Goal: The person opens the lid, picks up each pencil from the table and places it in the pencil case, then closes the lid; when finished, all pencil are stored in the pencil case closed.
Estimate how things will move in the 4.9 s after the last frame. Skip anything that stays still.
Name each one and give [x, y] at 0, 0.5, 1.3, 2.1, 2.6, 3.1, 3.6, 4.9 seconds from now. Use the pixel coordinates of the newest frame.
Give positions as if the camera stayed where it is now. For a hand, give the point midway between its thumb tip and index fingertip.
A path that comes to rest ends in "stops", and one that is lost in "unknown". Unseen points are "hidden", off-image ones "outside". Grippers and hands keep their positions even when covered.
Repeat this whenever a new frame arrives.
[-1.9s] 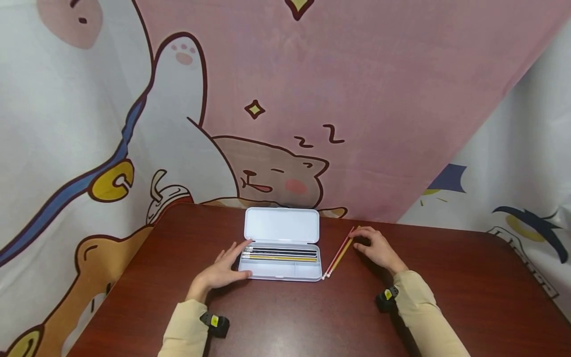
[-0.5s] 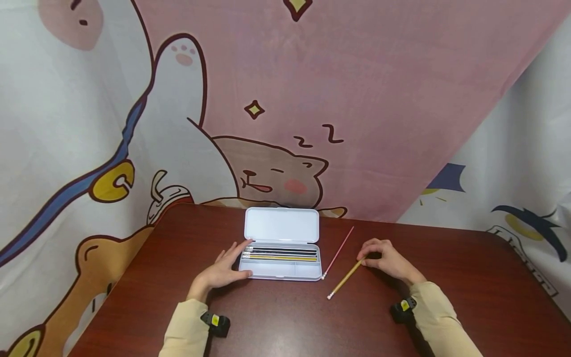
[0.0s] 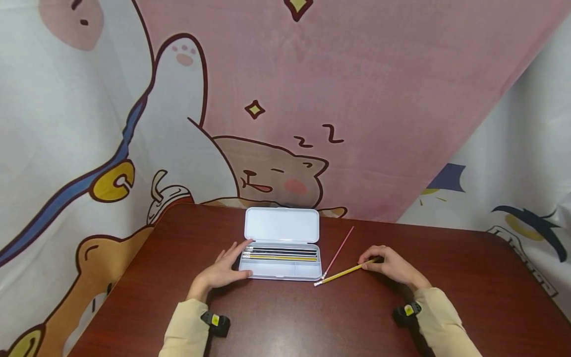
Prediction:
yellow pencil: [346, 272] [347, 273] [335, 261] [310, 252] [290, 249] [285, 247] [281, 250] [280, 249]
right hand: [367, 266] [368, 269] [358, 261] [332, 254] [311, 249] [305, 247] [301, 247] [353, 237]

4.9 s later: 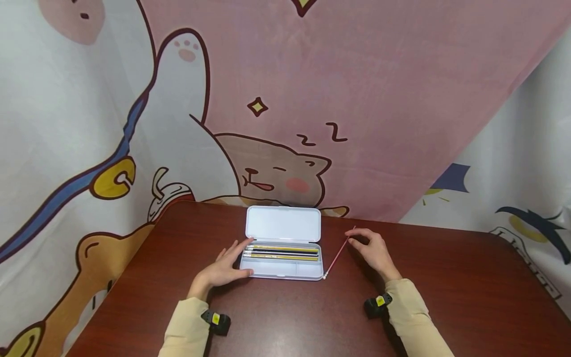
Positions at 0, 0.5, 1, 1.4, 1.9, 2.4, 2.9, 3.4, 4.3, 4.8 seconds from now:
red pencil: [340, 251] [340, 251] [341, 251] [340, 260] [339, 268] [339, 275] [334, 273] [323, 261] [290, 249] [282, 249]
right hand: [355, 237] [361, 230] [361, 233] [361, 243] [363, 254] [368, 266] [366, 267] [355, 261] [327, 252] [320, 251]

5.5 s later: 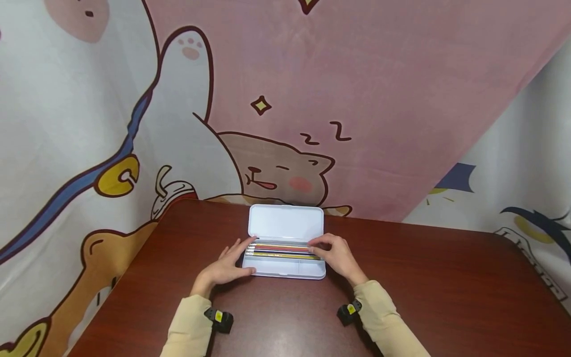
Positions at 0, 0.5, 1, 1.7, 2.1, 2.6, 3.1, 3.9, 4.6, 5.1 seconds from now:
white pencil case: [285, 245] [285, 245] [285, 245] [286, 250] [284, 254] [282, 261] [280, 270] [285, 268] [287, 266] [291, 257]
right hand: [316, 249] [328, 236] [332, 225] [335, 234] [336, 238] [334, 252] [327, 260] [329, 271] [321, 276] [329, 262]

